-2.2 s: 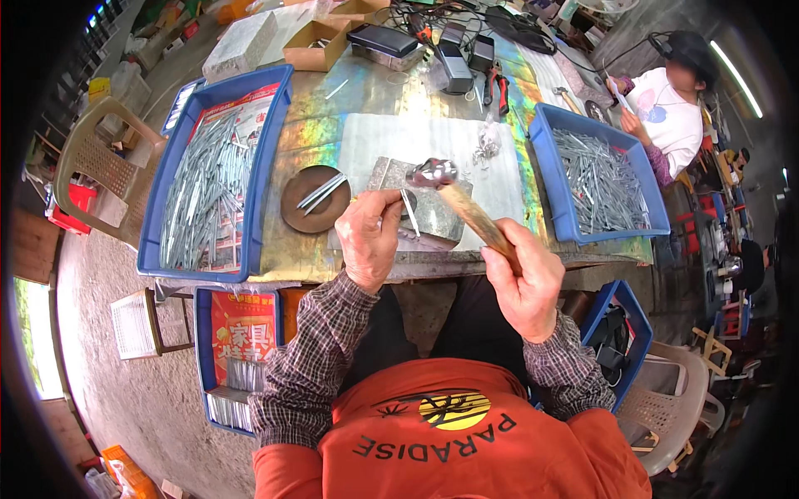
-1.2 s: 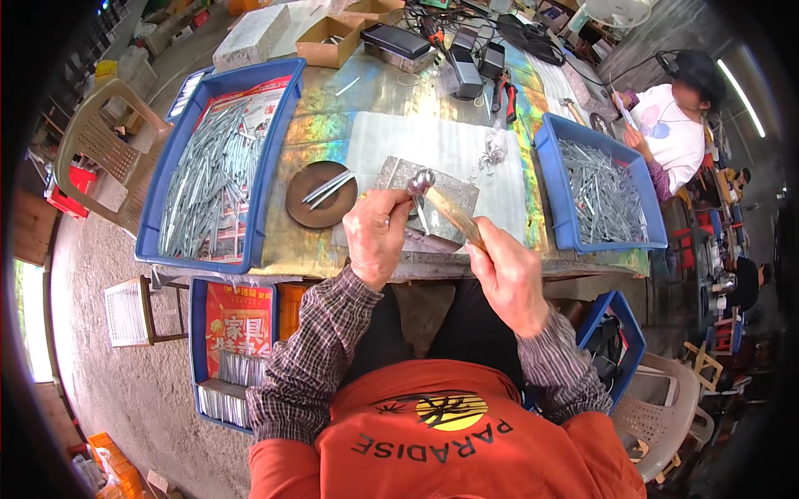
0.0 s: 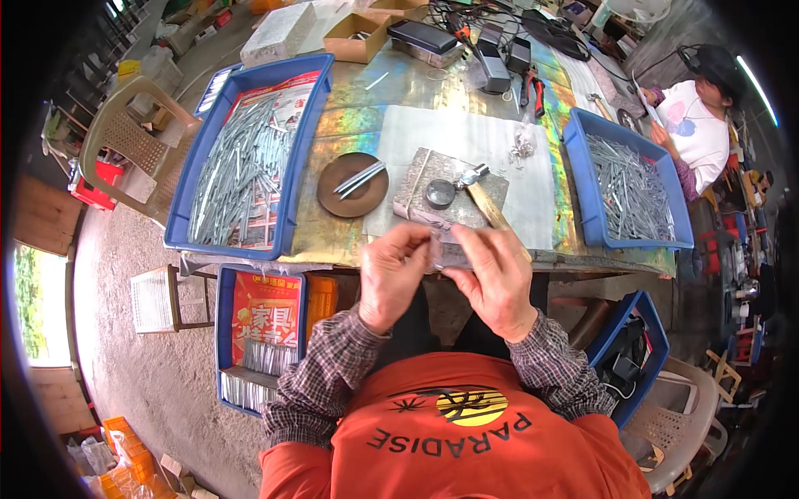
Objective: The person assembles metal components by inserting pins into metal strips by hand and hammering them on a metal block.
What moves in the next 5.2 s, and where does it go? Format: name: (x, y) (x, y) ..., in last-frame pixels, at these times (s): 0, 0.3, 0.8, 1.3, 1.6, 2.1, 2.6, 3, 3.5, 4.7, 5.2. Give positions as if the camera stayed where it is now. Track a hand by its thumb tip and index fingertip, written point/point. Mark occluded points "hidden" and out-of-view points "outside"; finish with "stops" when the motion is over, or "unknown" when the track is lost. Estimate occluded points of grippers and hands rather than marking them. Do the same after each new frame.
thin silver metal strip: (434, 247) (435, 248) (411, 222) (362, 181) hidden hidden hidden hidden hidden hidden hidden
thin silver metal strip: hidden hidden hidden hidden hidden hidden hidden hidden (236, 200) (408, 182) (419, 211)
left hand: (430, 243)/(433, 236) (432, 262)/(434, 241) (387, 237)/(391, 228) (358, 194)/(355, 190) (341, 190)/(341, 187) (235, 220)/(231, 215) (251, 223)/(238, 217) (247, 220)/(242, 226) (242, 207)/(242, 201) (412, 190)/(408, 183) (430, 221)/(426, 215)
right hand: (457, 267)/(458, 229) (436, 267)/(440, 249) (436, 250)/(433, 238) (467, 251)/(462, 244) (477, 251)/(471, 246) unknown

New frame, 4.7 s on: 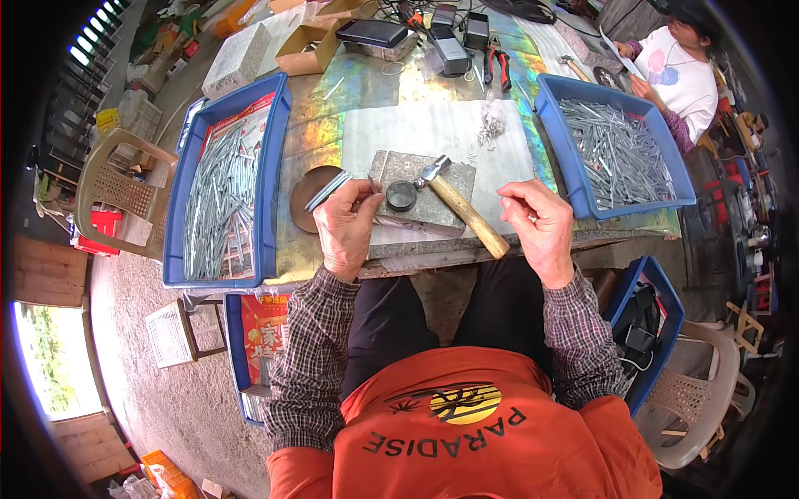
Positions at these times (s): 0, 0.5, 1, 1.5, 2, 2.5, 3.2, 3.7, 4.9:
thin silver metal strip: (373, 187) (379, 219) (379, 224) (381, 227) (363, 201) (376, 181) (391, 184) (401, 197) (416, 206)
left hand: (379, 195)/(374, 188) (392, 227)/(387, 222) (390, 231)/(388, 225) (394, 231)/(394, 224) (376, 203)/(376, 198) (390, 187)/(387, 183) (397, 197)/(391, 185) (396, 197)/(396, 182) (402, 197)/(399, 190)
right hand: (510, 202)/(505, 191) (431, 243)/(433, 236) (432, 245)/(434, 243) (433, 238)/(435, 239) (450, 227)/(453, 218) (473, 216)/(476, 210) (390, 193)/(388, 175) (412, 228)/(404, 208) (479, 232)/(478, 206)

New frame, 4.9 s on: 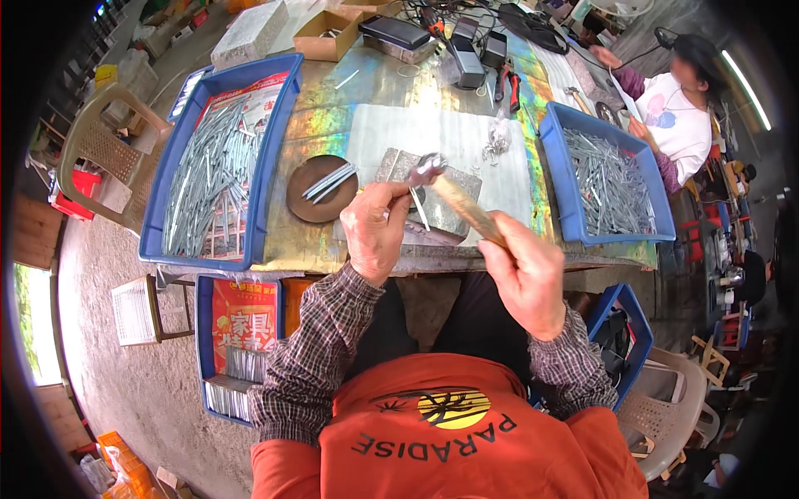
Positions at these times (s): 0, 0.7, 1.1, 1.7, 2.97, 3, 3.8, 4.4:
thin silver metal strip: (419, 210) (385, 192) (358, 210) (404, 249) hidden hidden hidden hidden
left hand: (406, 198)/(405, 191) (394, 183)/(393, 180) (372, 205)/(371, 200) (404, 262)/(405, 240) (258, 199)/(256, 197) (240, 200)/(237, 199) (219, 233)/(209, 229) (235, 202)/(237, 194)
right hand: (486, 242)/(489, 216) (490, 231)/(498, 207) (474, 239)/(480, 211) (409, 270)/(409, 252) (450, 257)/(444, 250) (451, 256)/(446, 249) (477, 224)/(476, 219) (498, 171)/(494, 166)

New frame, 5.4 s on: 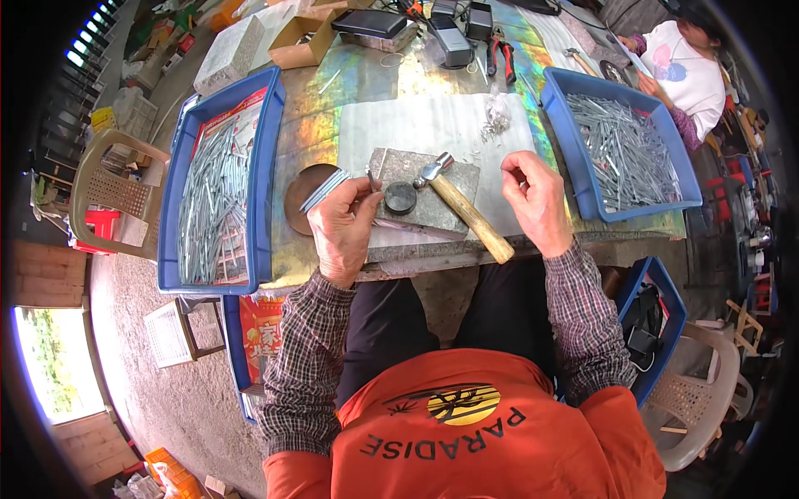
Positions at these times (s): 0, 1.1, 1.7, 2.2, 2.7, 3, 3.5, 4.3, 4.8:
thin silver metal strip: (372, 183) (376, 225) (378, 229) (377, 225) (369, 179) (374, 180) (392, 186) (402, 202) (412, 209)
left hand: (376, 194)/(373, 186) (391, 233)/(390, 223) (395, 238)/(392, 229) (392, 234)/(390, 228) (385, 185)/(383, 181) (388, 187)/(387, 185) (397, 197)/(391, 185) stops
right hand: (509, 176)/(510, 170) (430, 254)/(429, 238) (427, 251)/(433, 242) (427, 249)/(432, 246) (452, 234)/(457, 232) (451, 234)/(457, 230) (432, 208)/(434, 192) (413, 234)/(407, 217) (491, 232)/(492, 206)

